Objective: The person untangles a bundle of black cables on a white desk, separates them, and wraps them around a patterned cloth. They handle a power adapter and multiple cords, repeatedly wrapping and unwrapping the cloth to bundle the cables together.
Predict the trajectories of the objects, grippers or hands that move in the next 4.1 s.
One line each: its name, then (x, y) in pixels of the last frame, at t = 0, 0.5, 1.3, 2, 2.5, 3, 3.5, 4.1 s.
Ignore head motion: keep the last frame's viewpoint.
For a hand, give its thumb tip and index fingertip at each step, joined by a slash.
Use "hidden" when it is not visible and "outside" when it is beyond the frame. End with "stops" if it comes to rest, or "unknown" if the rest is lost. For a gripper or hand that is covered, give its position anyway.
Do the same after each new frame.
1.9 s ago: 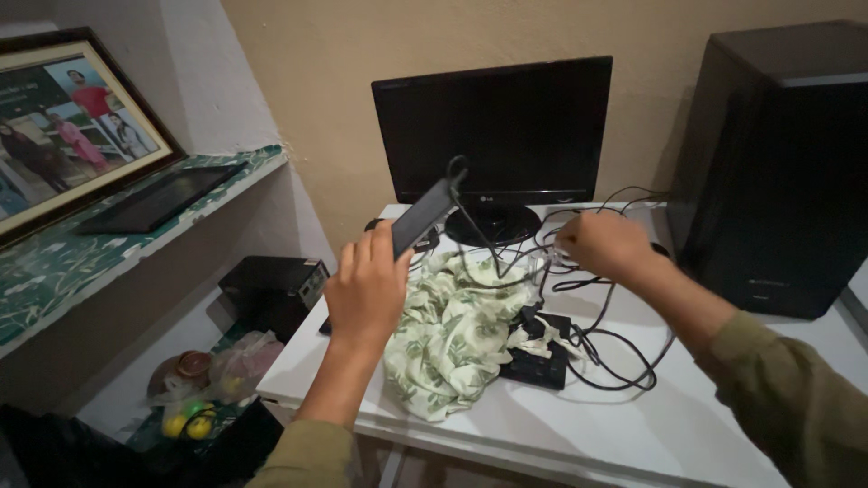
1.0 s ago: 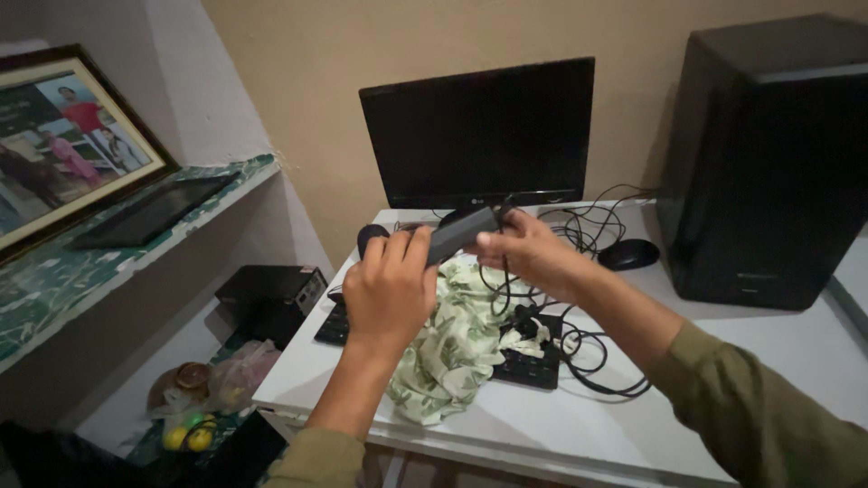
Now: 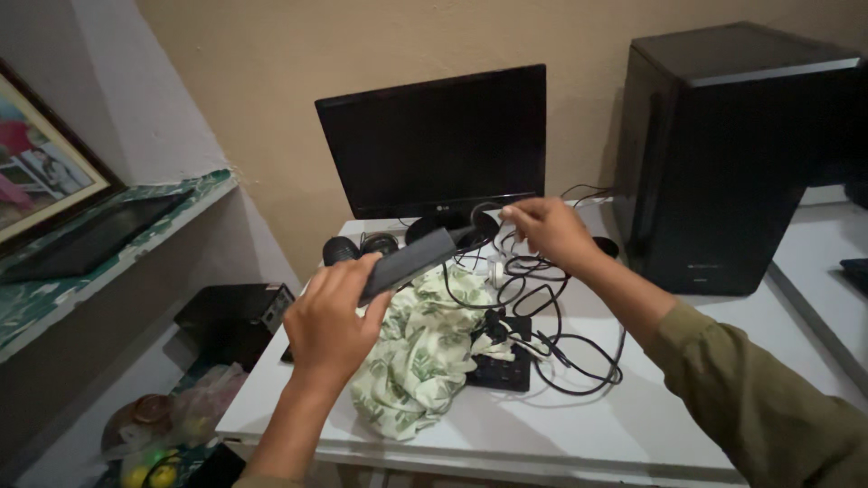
black power adapter: (407, 263) (388, 244) (346, 244) (345, 208) (413, 247) (463, 258) (507, 264) (556, 251)
long black cable: (542, 312) (544, 315) (530, 289) (527, 300) (596, 285) (601, 316) (599, 310) (591, 321)
left hand: (390, 294)/(376, 255) (379, 269)/(356, 248) (334, 257)/(342, 264) (345, 227)/(352, 240) (421, 262)/(416, 273) (470, 276)/(460, 281) (446, 263)/(430, 249) (398, 326)/(391, 322)
right hand: (505, 213)/(504, 218) (477, 267)/(472, 253) (516, 216)/(517, 206) (501, 256)/(488, 257) (623, 189)/(576, 242) (586, 262)/(585, 235) (511, 282)/(504, 241) (533, 226)/(540, 245)

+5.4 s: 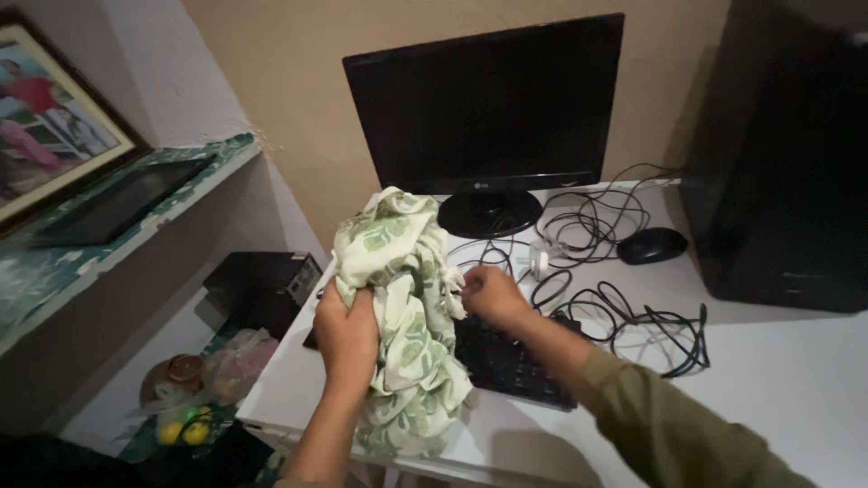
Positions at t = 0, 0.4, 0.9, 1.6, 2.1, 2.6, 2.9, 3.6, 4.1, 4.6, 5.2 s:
green and white patterned cloth: (404, 319) (437, 310) (455, 321) (452, 331) (455, 324) (460, 241) (485, 247) (448, 224) (382, 223) (308, 254) (390, 236)
long black cable: (624, 325) (633, 333) (649, 367) (615, 363) (619, 364) (574, 320) (606, 356) (573, 351) (531, 316) (561, 291) (518, 326)
left hand: (367, 280)/(360, 265) (401, 272)/(394, 258) (417, 278)/(407, 268) (418, 291)/(413, 279) (419, 287)/(415, 275) (412, 246)/(423, 218) (487, 205)/(470, 171) (416, 166)/(405, 153) (388, 184)/(351, 163) (292, 204)/(279, 196) (362, 154)/(348, 147)
right hand: (468, 291)/(466, 283) (614, 287)/(612, 274) (647, 354)/(651, 343) (544, 320)/(552, 309) (559, 303)/(571, 308) (526, 176)/(528, 158) (498, 197)/(495, 141) (484, 245)/(464, 232) (452, 253)/(439, 253) (506, 164)/(496, 157) (440, 234)/(426, 215)

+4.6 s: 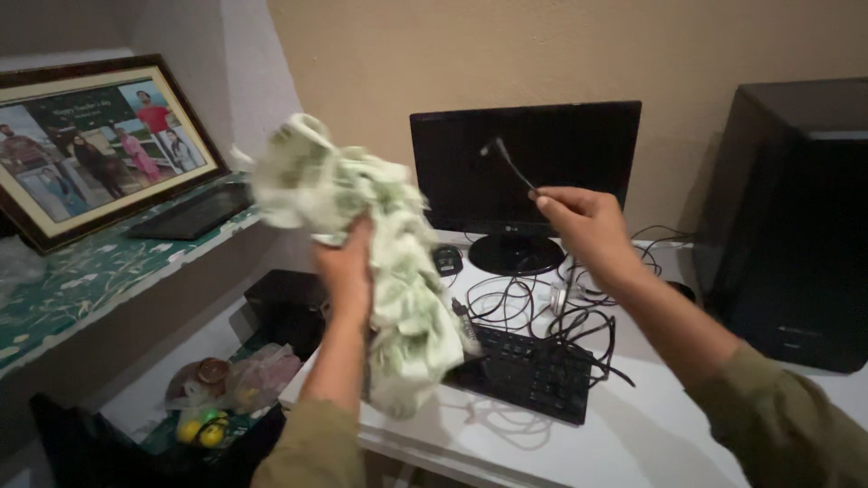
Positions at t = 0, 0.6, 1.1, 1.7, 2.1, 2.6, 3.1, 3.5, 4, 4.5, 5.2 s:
green and white patterned cloth: (382, 251) (449, 242) (481, 271) (470, 258) (415, 255) (479, 178) (499, 233) (488, 262) (485, 262) (469, 264) (475, 225)
long black cable: (576, 305) (542, 322) (505, 439) (602, 62) (556, 96) (554, 401) (521, 424) (599, 88) (604, 90) (545, 133) (595, 72)
left hand: (369, 215)/(356, 209) (427, 183)/(414, 178) (478, 196)/(488, 181) (466, 256)/(467, 237) (394, 228)/(385, 214) (503, 142)/(492, 107) (496, 198)/(488, 166) (493, 227)/(481, 200) (492, 224)/(474, 192) (469, 248)/(456, 219) (474, 253)/(449, 216)
right hand: (540, 200)/(532, 195) (488, 244)/(478, 229) (517, 175)/(492, 150) (621, 36)/(624, 23) (621, 37)/(624, 24) (487, 127)/(483, 95) (551, 86)/(552, 70) (661, 21)/(665, 16) (539, 118)/(522, 145) (602, 84)/(574, 103) (615, 32)/(597, 45)

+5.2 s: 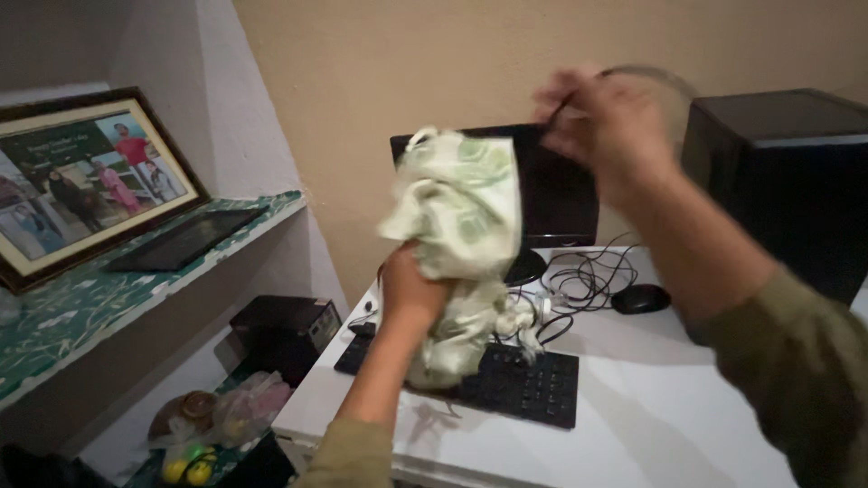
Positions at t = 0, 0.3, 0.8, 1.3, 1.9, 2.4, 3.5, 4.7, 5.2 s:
green and white patterned cloth: (461, 251) (410, 302) (543, 200) (497, 279) (450, 311) (481, 321) (493, 298) (531, 282) (508, 332)
long black cable: (563, 108) (613, 103) (624, 46) (582, 84) (502, 184) (571, 142) (610, 120) (653, 181) (641, 181)
left hand: (461, 277)/(435, 243) (409, 268)/(365, 251) (572, 145)/(540, 102) (501, 263)/(488, 234) (450, 279)/(427, 252) (484, 308)/(462, 282) (503, 291)/(466, 251) (538, 259)/(515, 237) (515, 317)/(493, 304)
right hand: (578, 75)/(563, 85) outside (537, 70)/(519, 79) (618, 11)/(588, 34) (457, 181)/(433, 206) (601, 82)/(567, 103) (581, 107)/(542, 137) (557, 184)/(546, 190) (566, 183)/(559, 186)

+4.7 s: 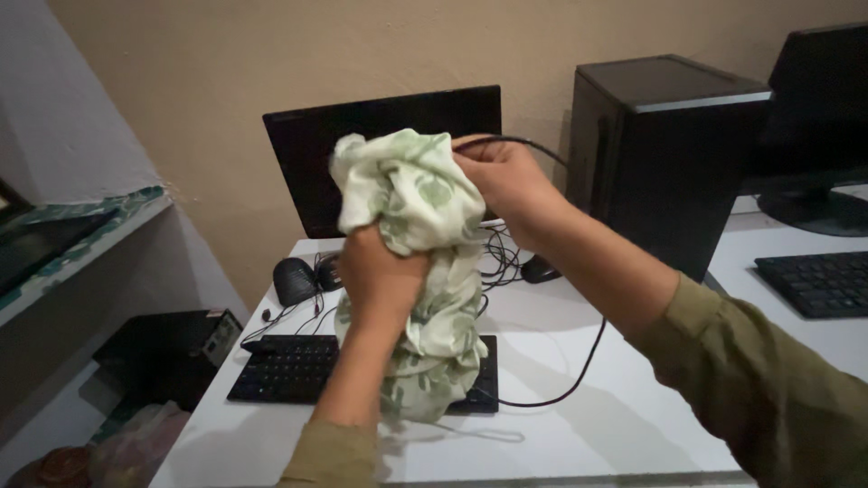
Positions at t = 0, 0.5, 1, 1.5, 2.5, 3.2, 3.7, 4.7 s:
green and white patterned cloth: (427, 264) (413, 317) (411, 239) (375, 328) (399, 278) (312, 293) (315, 308) (399, 317)
long black cable: (536, 146) (525, 147) (522, 171) (523, 147) (515, 149) (449, 150) (416, 147) (537, 211)
left hand: (432, 239)/(405, 218) (418, 301)/(394, 290) (451, 223)/(414, 170) (369, 314)/(346, 295) (421, 255)/(403, 194) (303, 250)/(263, 229) (313, 271)/(278, 254) (406, 296)/(386, 273)
right hand: (441, 156)/(432, 163) (450, 154)/(445, 157) (425, 180)/(418, 172) (520, 87)/(515, 101) (407, 138)/(394, 160) (461, 285)/(478, 275) (451, 196)/(455, 188) (582, 262)/(586, 249)

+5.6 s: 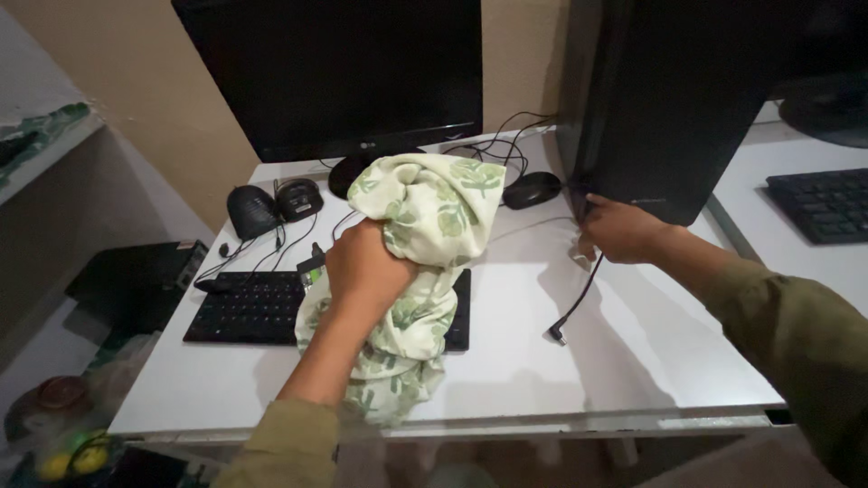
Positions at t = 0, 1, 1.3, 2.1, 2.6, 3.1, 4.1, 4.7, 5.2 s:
green and white patterned cloth: (414, 278) (403, 252) (377, 252) (409, 211) (427, 219) (379, 255) (448, 228) (435, 228) (335, 227)
long black cable: (586, 278) (563, 218) (634, 53) (595, 242) (642, 246) (631, 238) (532, 258) (544, 271) (500, 239)
left hand: (425, 256)/(402, 238) (410, 260)/(387, 227) (379, 248)/(354, 221) (417, 202)/(394, 173) (420, 211)/(412, 191) (353, 238)/(333, 236) (451, 208)/(424, 184) (431, 219)/(411, 187) (345, 211)/(303, 200)
right hand: (608, 242)/(588, 258) (529, 136)/(522, 127) (668, 43)/(669, 33) (492, 162)/(485, 186) (543, 127)/(540, 126) (605, 65)/(604, 56) (580, 42)/(590, 33) (509, 136)/(498, 119) (534, 118)/(538, 110)

